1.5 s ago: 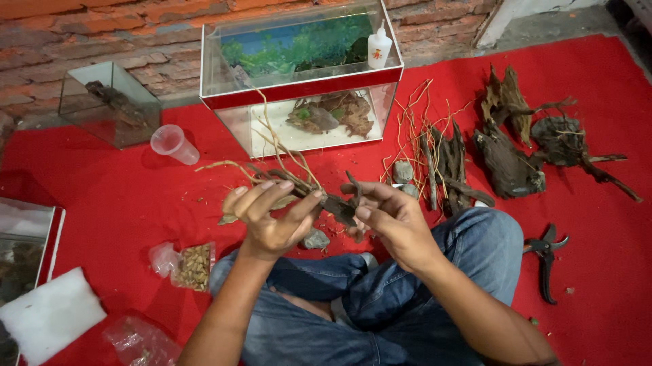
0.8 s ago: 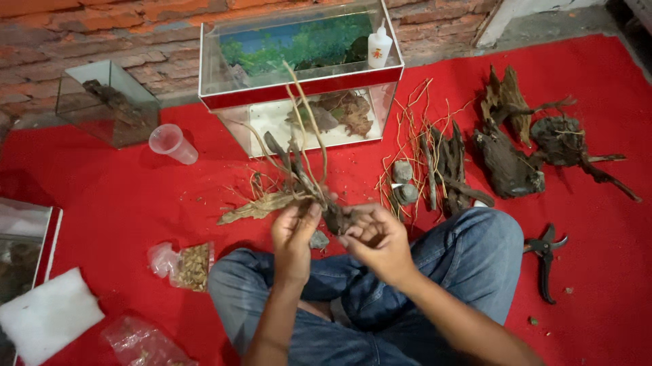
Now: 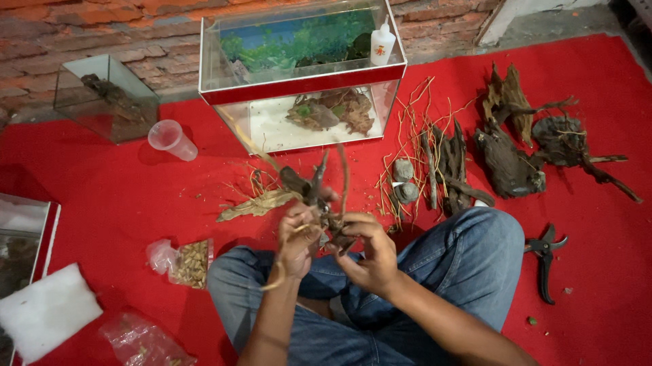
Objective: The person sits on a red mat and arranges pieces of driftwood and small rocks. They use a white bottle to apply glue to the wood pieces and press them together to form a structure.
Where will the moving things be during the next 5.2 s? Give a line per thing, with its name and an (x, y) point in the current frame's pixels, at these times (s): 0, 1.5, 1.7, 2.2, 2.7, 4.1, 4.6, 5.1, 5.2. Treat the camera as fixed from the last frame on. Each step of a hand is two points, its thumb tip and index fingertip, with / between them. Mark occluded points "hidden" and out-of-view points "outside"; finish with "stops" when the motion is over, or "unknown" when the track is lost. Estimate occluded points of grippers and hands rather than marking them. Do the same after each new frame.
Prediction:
dark branched driftwood with thin roots: (319, 203) (322, 224) (332, 233) (334, 237) (324, 198) (313, 199) (310, 195) (311, 199) (321, 202)
left hand: (324, 228)/(326, 197) (325, 216)/(326, 206) (329, 232)/(338, 213) (332, 233)/(341, 217) (328, 213)/(322, 196) (304, 197)/(303, 194) (316, 200)/(306, 190) (325, 211)/(312, 203) (330, 212)/(321, 205)
right hand: (329, 243)/(344, 230) (336, 227)/(346, 217) (339, 221)/(349, 214) (342, 221)/(350, 215) (331, 233)/(338, 208) (347, 218)/(336, 203) (338, 219)/(330, 194) (377, 202)/(373, 184) (384, 198)/(379, 185)

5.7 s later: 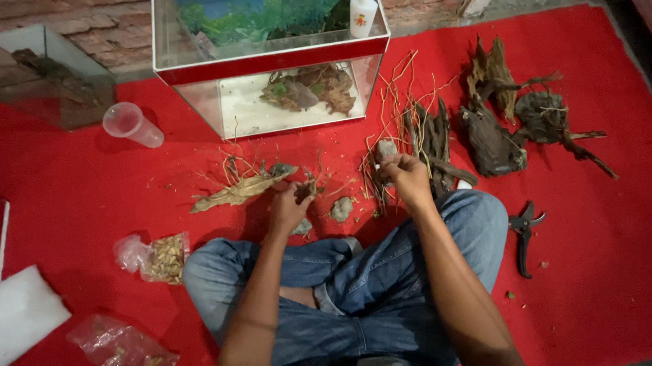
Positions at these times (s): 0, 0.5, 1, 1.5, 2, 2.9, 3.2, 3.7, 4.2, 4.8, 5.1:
small pale gray rock: (341, 208) (341, 208) (341, 208) (337, 208) (326, 194) (326, 196) (325, 199) (325, 198) (326, 196) (323, 191) (324, 189)
right hand: (383, 167)/(382, 161) (379, 168)/(376, 159) (368, 182)/(363, 175) (337, 223)/(343, 195) (321, 210)/(320, 183) (323, 209)/(317, 192) (325, 209)/(320, 195) (326, 210)/(318, 192) (327, 211)/(324, 187) (328, 203)/(317, 183) (329, 204)/(321, 178)

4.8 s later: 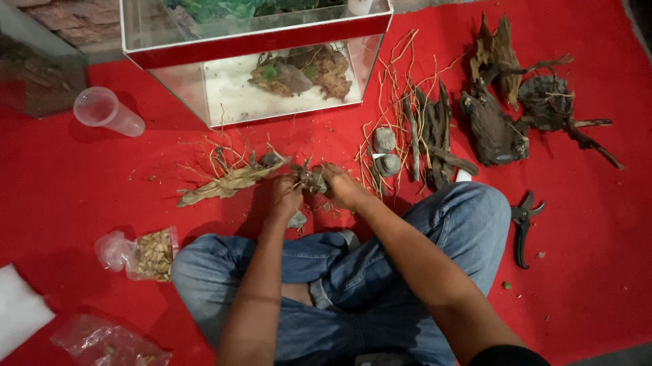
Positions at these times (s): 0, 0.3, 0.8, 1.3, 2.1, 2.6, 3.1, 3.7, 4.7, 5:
dark branched driftwood with thin roots: (306, 178) (304, 174) (305, 175) (305, 171) (305, 173) (306, 172) (313, 161) (320, 150) (291, 164) (208, 201)
small pale gray rock: (319, 181) (320, 179) (323, 181) (321, 182) hidden hidden (327, 181) (339, 177) (322, 185) (327, 170)
left hand: (305, 180)/(304, 185) (302, 180)/(303, 184) (299, 174)/(301, 179) (302, 178)/(301, 176) (296, 179)/(298, 183) (293, 200)/(288, 187) (292, 200)/(285, 185) (301, 162)/(299, 152) (299, 177)/(296, 169) (237, 204)/(232, 197)
right hand: (324, 194)/(312, 173) (325, 194)/(316, 167) (320, 192)/(319, 176) (318, 192)/(317, 180) (321, 191)/(318, 183) (322, 191)/(316, 182) (322, 188)/(317, 171) (340, 190)/(334, 165) (331, 198)/(320, 168) (329, 185)/(327, 164)

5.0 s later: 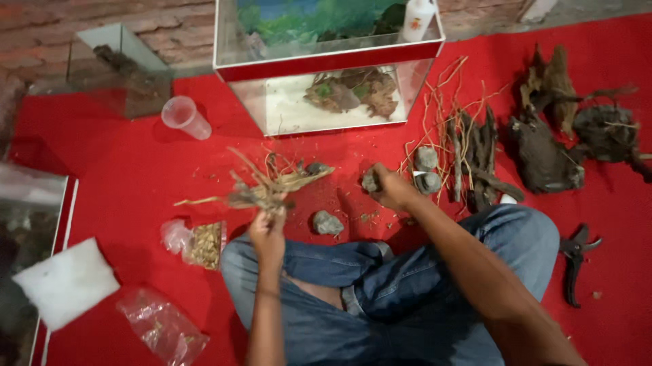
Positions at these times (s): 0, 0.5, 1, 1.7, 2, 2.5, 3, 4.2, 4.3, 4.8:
dark branched driftwood with thin roots: (262, 199) (284, 198) (341, 179) (365, 157) (393, 141) (425, 140) (432, 137) (350, 187) (348, 191) (340, 194)
long tan driftwood with thin roots: (290, 182) (290, 182) (290, 182) (281, 187) (287, 187) (290, 186) (286, 181) (313, 179) stops
left hand: (286, 205)/(282, 198) (305, 209)/(304, 208) (347, 200)/(333, 185) (245, 200)/(242, 192) (258, 203)/(255, 190) (260, 202)/(260, 191) (257, 214)/(258, 200) (339, 224)/(327, 217) stops
right hand: (370, 197)/(370, 177) (364, 188)/(365, 173) (348, 204)/(340, 194) (360, 182)/(365, 167) (382, 169)/(390, 155) (404, 165)/(416, 151) (408, 165)/(419, 156) (344, 203)/(353, 190) (343, 204)/(351, 191) (345, 204)/(346, 193)

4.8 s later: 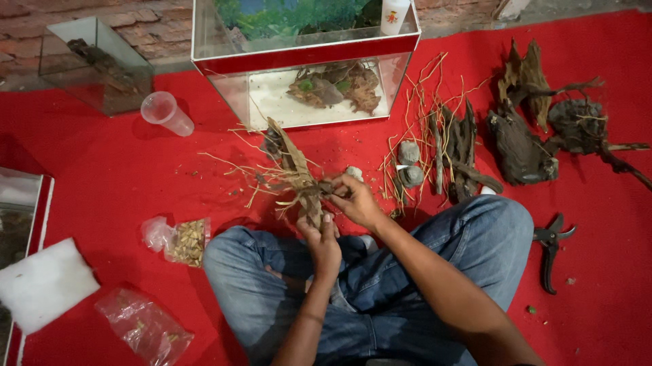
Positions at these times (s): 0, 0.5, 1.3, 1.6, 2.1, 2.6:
dark branched driftwood with thin roots: (323, 188) (327, 185) (340, 158) (338, 151) (334, 152) (337, 157)
long tan driftwood with thin roots: (296, 171) (294, 170) (306, 185) (310, 191) stops
left hand: (326, 217)/(313, 212) (321, 215)/(309, 211) (281, 231)/(280, 224) (287, 231)/(288, 222) (290, 230)/(288, 218) (292, 230)/(291, 223)
right hand: (329, 197)/(329, 187) (332, 193)/(335, 186) (349, 176)/(338, 163) (347, 173)/(335, 161) (345, 170)/(335, 159) (343, 175)/(337, 162)

